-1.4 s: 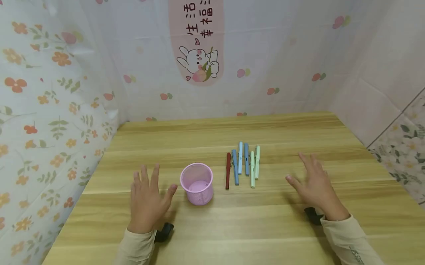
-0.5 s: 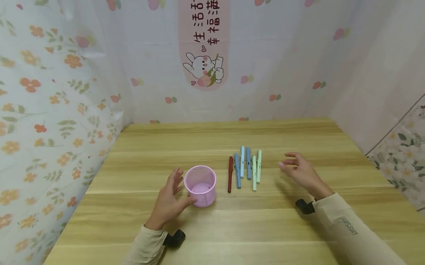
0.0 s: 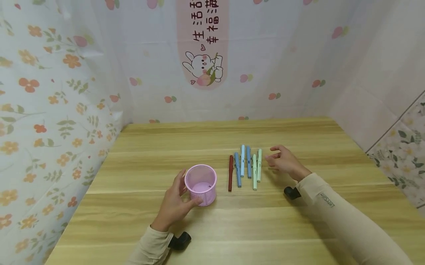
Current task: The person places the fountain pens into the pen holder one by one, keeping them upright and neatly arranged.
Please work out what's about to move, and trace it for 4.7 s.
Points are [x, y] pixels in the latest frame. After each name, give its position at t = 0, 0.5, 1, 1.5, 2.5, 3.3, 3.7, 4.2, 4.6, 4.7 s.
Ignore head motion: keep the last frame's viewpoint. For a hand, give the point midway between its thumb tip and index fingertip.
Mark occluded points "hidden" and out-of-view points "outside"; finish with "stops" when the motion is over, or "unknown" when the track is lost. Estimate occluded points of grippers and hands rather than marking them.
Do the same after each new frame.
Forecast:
light green fountain pen: [259, 165] [259, 165] [259, 165] [260, 165] [263, 163] [261, 159] [256, 158] [253, 156] stops
right hand: [270, 154] [264, 154] [261, 154] [262, 156] [265, 156] [261, 153] [261, 149] [258, 145] [254, 143] [253, 143]

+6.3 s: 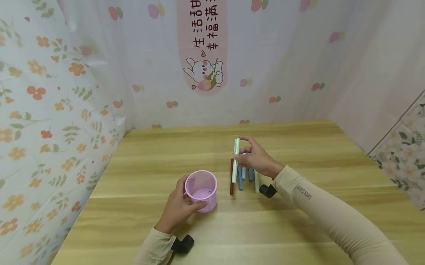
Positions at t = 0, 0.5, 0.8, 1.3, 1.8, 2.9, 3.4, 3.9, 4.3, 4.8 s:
light green fountain pen: [236, 160] [232, 161] [228, 162] [221, 164] [217, 164] [207, 187] stops
right hand: [239, 147] [235, 147] [231, 147] [226, 147] [222, 150] [218, 156] [225, 152] [234, 148] [239, 147] [245, 146]

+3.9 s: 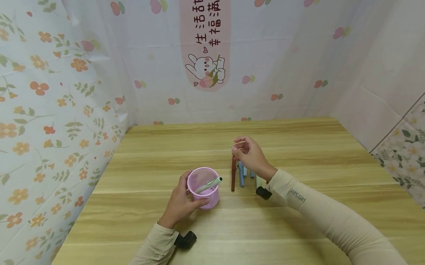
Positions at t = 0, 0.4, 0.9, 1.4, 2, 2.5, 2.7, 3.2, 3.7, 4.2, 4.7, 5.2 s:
light green fountain pen: [258, 181] [258, 181] [258, 181] [258, 181] [258, 181] [258, 181] [258, 181] [256, 172] [259, 170] [258, 164] [255, 161] [251, 159]
right hand: [236, 145] [241, 144] [247, 143] [254, 145] [260, 150] [260, 156] [260, 158] [259, 161] [259, 161] [260, 155] [257, 152] [254, 148]

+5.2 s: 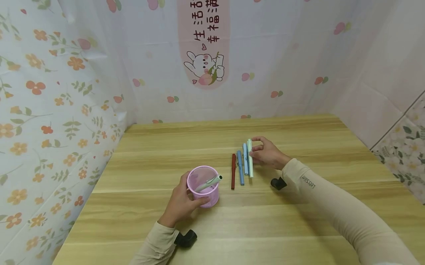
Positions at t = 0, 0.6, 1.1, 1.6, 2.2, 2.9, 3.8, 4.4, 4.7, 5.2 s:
light green fountain pen: [250, 158] [245, 156] [241, 155] [233, 156] [225, 153] [218, 156] [200, 177] stops
right hand: [254, 146] [249, 143] [244, 142] [237, 142] [231, 139] [224, 143] [223, 154] [231, 151] [237, 150] [244, 149]

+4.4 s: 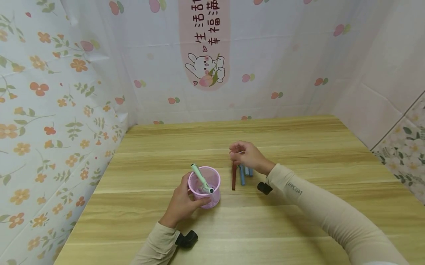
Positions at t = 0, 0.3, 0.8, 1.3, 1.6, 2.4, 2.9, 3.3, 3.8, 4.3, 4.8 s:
blue fountain pen: [251, 172] [251, 172] [251, 172] [251, 172] [251, 162] [254, 164] [255, 164] [256, 164] [255, 163] [254, 161] [252, 159]
right hand: [232, 152] [238, 150] [245, 150] [249, 151] [251, 152] [256, 155] [257, 154] [256, 155] [256, 154] [255, 151] [253, 148]

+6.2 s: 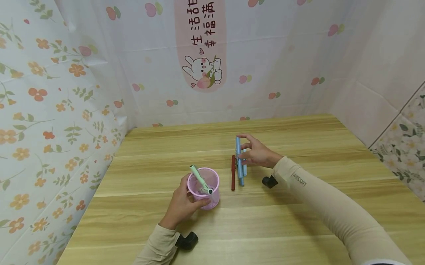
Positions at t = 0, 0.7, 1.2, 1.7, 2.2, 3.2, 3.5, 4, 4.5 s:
blue fountain pen: [239, 157] [232, 157] [226, 158] [222, 157] [219, 157] [212, 180] stops
right hand: [240, 145] [234, 145] [228, 145] [226, 143] [222, 145] [223, 152] [227, 151] [236, 147] [244, 149]

